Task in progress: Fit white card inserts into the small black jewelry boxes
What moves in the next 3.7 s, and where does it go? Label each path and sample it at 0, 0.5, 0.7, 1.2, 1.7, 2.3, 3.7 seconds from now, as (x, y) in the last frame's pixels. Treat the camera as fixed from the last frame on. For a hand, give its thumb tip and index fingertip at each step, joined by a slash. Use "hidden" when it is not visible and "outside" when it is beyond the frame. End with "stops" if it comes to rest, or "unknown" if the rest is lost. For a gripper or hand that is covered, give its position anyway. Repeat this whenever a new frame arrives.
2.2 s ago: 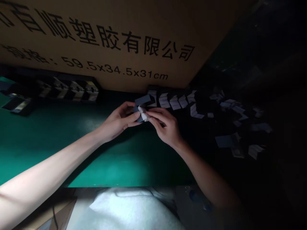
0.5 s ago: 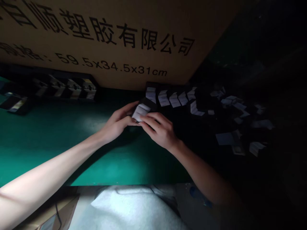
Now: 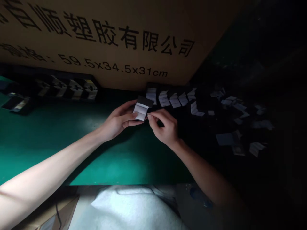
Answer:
small black jewelry box: (142, 109) (137, 109) (136, 109) (130, 105) (129, 104) (129, 97) (131, 100)
white padded ring insert: (141, 112) (136, 112) (136, 113) (131, 110) (129, 108) (128, 101) (130, 103)
left hand: (138, 115)/(140, 103) (138, 106)/(136, 106) (139, 107)/(136, 106) (142, 114)/(135, 109) (137, 105)/(135, 104) (136, 100)/(132, 99) (138, 101)/(133, 101)

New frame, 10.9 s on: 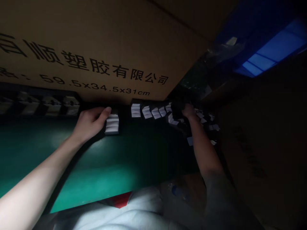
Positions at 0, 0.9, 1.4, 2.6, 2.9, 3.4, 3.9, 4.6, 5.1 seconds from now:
small black jewelry box: (112, 121) (107, 121) (110, 122) (116, 122) (116, 121) (116, 117) (117, 119) (118, 118) (117, 116)
white padded ring insert: (112, 124) (107, 123) (110, 124) (117, 124) (117, 121) (116, 117) stops
white square card insert: hidden (128, 113) (128, 112) (123, 115) (125, 113) (123, 112) (122, 114) (121, 112) (119, 111)
left hand: (109, 110)/(106, 119) (101, 106)/(100, 117) (108, 111)/(111, 116) (122, 130)/(119, 108) (123, 129)/(121, 110) (120, 124)/(113, 102) (121, 126)/(115, 103) (121, 124)/(117, 104) (119, 121)/(116, 103)

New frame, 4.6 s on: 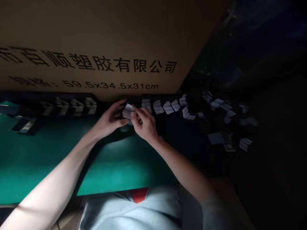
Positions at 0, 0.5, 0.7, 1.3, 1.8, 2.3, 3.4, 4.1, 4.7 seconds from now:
small black jewelry box: (128, 114) (127, 112) (126, 111) (123, 112) stops
white padded ring insert: (127, 114) (125, 113) (125, 112) (122, 114) stops
white square card insert: (130, 107) (129, 106) (128, 105) (125, 108) stops
left hand: (130, 119)/(127, 100) (128, 117)/(125, 100) (125, 115)/(125, 100) (119, 113)/(124, 100) (117, 112)/(123, 101) (116, 112)/(122, 102) stops
right hand: (132, 114)/(129, 106) (129, 115)/(129, 105) (126, 118)/(128, 105) (122, 121)/(128, 104) (121, 121)/(127, 104) (124, 118)/(128, 105) (126, 118)/(129, 103) stops

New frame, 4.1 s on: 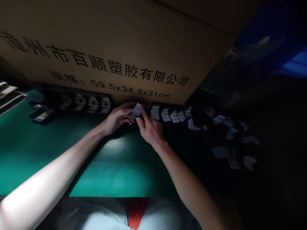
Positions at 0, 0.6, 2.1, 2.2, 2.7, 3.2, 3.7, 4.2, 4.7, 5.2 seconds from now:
small black jewelry box: (135, 112) (136, 112) (140, 114) (140, 113) (146, 110) stops
white padded ring insert: (135, 113) (135, 113) (139, 114) (139, 114) (146, 114) stops
white square card insert: (138, 109) (138, 109) (142, 109) (142, 109) (146, 107) stops
left hand: (130, 111)/(137, 105) (131, 110)/(137, 105) (140, 123)/(140, 103) (140, 123)/(140, 104) (140, 118)/(140, 114) (139, 119)/(141, 116) (140, 119)/(139, 120) stops
right hand: (138, 119)/(142, 106) (138, 119)/(142, 107) (139, 122)/(135, 117) (139, 122)/(136, 117) (145, 121)/(144, 114) (144, 121)/(144, 114) (142, 120)/(140, 117) (141, 121)/(141, 122) stops

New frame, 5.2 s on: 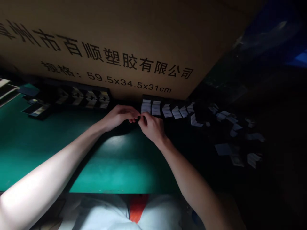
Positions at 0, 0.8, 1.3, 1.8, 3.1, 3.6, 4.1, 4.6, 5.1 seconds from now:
small black jewelry box: (104, 99) (104, 99) (104, 99) (104, 99) (131, 108) (133, 106) (130, 109) stops
left hand: (138, 116)/(140, 117) (135, 114)/(139, 114) (135, 114)/(139, 116) (135, 112)/(136, 117) (121, 100)/(121, 107) (129, 112)/(131, 100) (127, 109)/(130, 102) stops

